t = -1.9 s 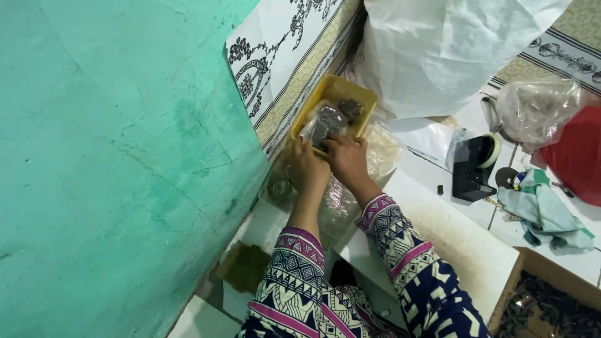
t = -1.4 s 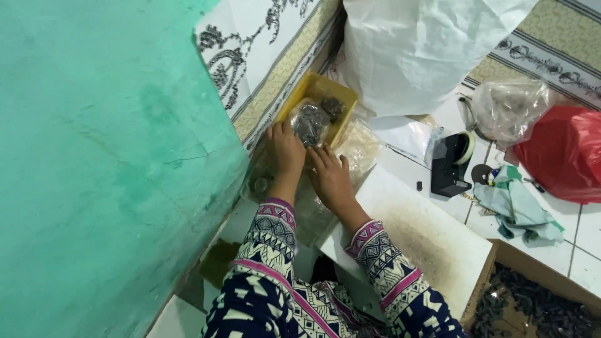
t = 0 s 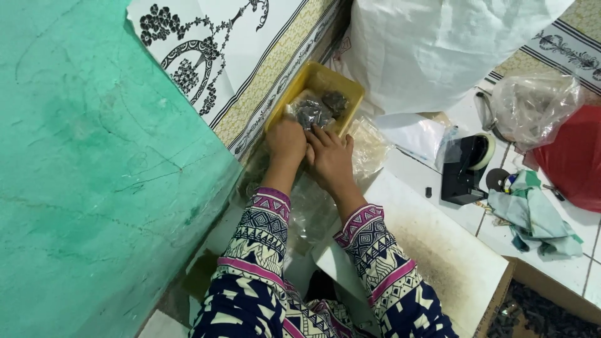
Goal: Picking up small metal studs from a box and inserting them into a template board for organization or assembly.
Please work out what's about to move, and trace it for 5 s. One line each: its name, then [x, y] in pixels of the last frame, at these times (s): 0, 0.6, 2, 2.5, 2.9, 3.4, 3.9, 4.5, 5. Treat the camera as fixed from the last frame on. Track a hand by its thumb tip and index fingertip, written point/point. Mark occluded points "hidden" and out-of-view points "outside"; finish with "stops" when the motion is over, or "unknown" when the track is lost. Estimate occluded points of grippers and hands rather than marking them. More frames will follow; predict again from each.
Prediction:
small clear bag of black parts: [311, 112] [311, 114] [298, 120] stops
small black stud: hidden hidden hidden hidden [476, 336] [417, 333] [424, 327] [417, 323] [416, 318]
left hand: [292, 131]/[292, 134] [292, 127]/[293, 120] outside outside/[506, 330] outside outside outside/[428, 337] outside/[419, 328] outside/[422, 328]
right hand: [307, 146]/[304, 133] [310, 147]/[310, 133] [499, 336]/[493, 336] [488, 332]/[493, 329] outside outside/[436, 331] outside/[464, 333] outside outside/[443, 327]

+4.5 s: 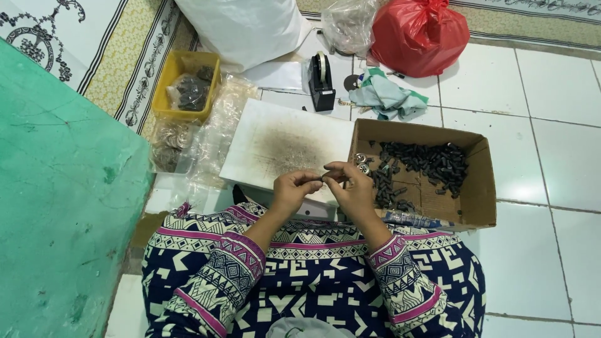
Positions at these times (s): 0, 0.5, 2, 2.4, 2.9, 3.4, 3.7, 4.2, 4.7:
small black stud: [321, 178] [320, 176] hidden [313, 155] stops
left hand: [319, 186]/[318, 178] [318, 182]/[317, 174] [328, 169]/[332, 157] [384, 181]/[394, 172] [373, 194]/[375, 177] [375, 178]/[382, 159] [385, 183]/[386, 162] stops
right hand: [324, 179]/[326, 167] [321, 179]/[325, 162] [347, 161]/[347, 145] [417, 182]/[417, 174] [394, 191]/[394, 194] [423, 170]/[426, 162] [432, 160]/[460, 146] [410, 181]/[415, 165] [399, 183]/[400, 173]

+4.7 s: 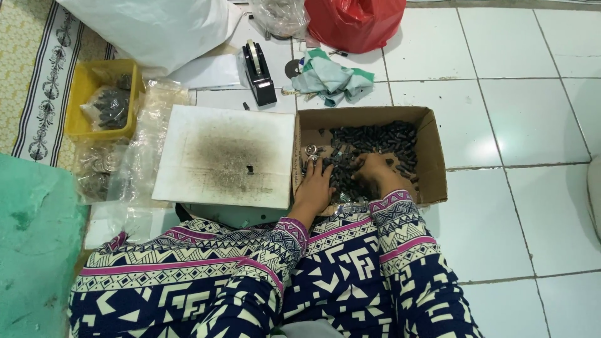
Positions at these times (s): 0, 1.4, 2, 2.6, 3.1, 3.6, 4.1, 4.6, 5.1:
small black stud: hidden [294, 181] [260, 202] [261, 199] [269, 209] [271, 210] [263, 199] [254, 159] [254, 161]
left hand: [333, 187]/[329, 165] [291, 187]/[294, 181] [250, 215]/[246, 209] [251, 214]/[251, 204] [259, 219]/[261, 211] [258, 222]/[260, 214] [251, 207]/[251, 199] [238, 161]/[240, 153] [236, 156]/[243, 144]
right hand: [355, 179]/[356, 168] [301, 189]/[295, 182] [259, 209]/[259, 191] [258, 208]/[255, 188] [265, 223]/[253, 199] [268, 222]/[267, 195] [259, 206]/[255, 185] [249, 165]/[250, 143] [252, 162]/[246, 141]

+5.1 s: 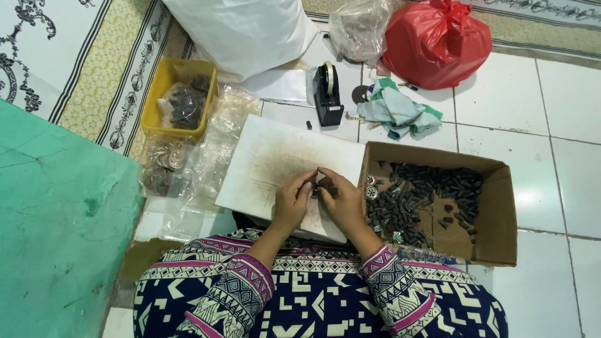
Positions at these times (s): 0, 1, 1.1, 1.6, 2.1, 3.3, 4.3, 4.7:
left hand: [308, 182]/[315, 171] [307, 185]/[313, 173] [314, 188]/[319, 176] [384, 201]/[385, 202] [383, 201]/[382, 198] [310, 214]/[307, 206] [310, 208]/[311, 199] [314, 212]/[315, 202]
right hand: [320, 189]/[320, 169] [347, 184]/[348, 160] [368, 183]/[371, 162] [394, 200]/[392, 193] [398, 194]/[397, 192] [313, 209]/[315, 191] [314, 203]/[306, 190] [320, 213]/[320, 194]

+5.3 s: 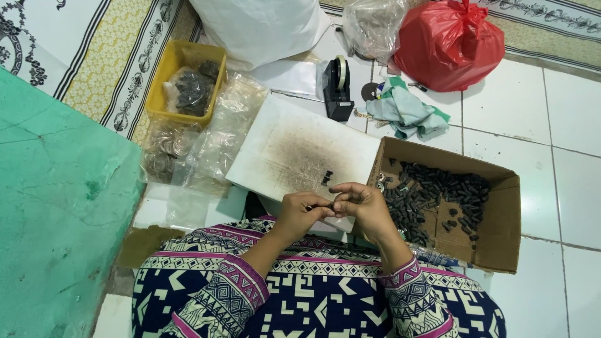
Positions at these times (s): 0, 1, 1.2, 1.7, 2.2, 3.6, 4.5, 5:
small black stud: [332, 206] [332, 171] [331, 168] [333, 168] [339, 173] stops
small black stud: hidden hidden hidden hidden hidden [376, 214] [331, 208] [335, 205]
left hand: [329, 210]/[332, 201] [327, 173]/[331, 155] [328, 173]/[332, 155] [327, 172]/[331, 155] [369, 194]/[375, 182] [384, 221]/[379, 218] [329, 214]/[329, 206] [331, 210]/[331, 203]
right hand: [331, 206]/[333, 190] [340, 173]/[344, 155] [337, 171]/[340, 153] [340, 175]/[344, 148] [427, 191]/[437, 174] [385, 221]/[387, 205] [346, 209]/[355, 190] [341, 207]/[347, 192]

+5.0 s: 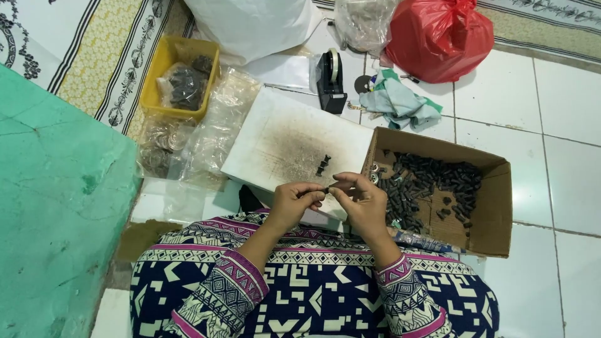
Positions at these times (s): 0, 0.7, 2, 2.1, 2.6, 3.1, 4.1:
stained white board: [298, 149] [298, 149] [300, 162] [300, 163] [301, 165] [297, 160] [297, 160]
small black stud: [325, 191] [324, 186] [324, 179] stops
left hand: [321, 195]/[321, 188] [317, 189]/[321, 182] [277, 182]/[244, 148] [276, 186]/[244, 151] [276, 182]/[251, 143] [371, 218]/[377, 215] [398, 189]/[395, 191]
right hand: [330, 191]/[336, 176] [327, 192]/[332, 175] [333, 161]/[334, 144] [334, 162]/[334, 144] [347, 168]/[344, 144] [413, 213]/[415, 200] [399, 196]/[400, 194]

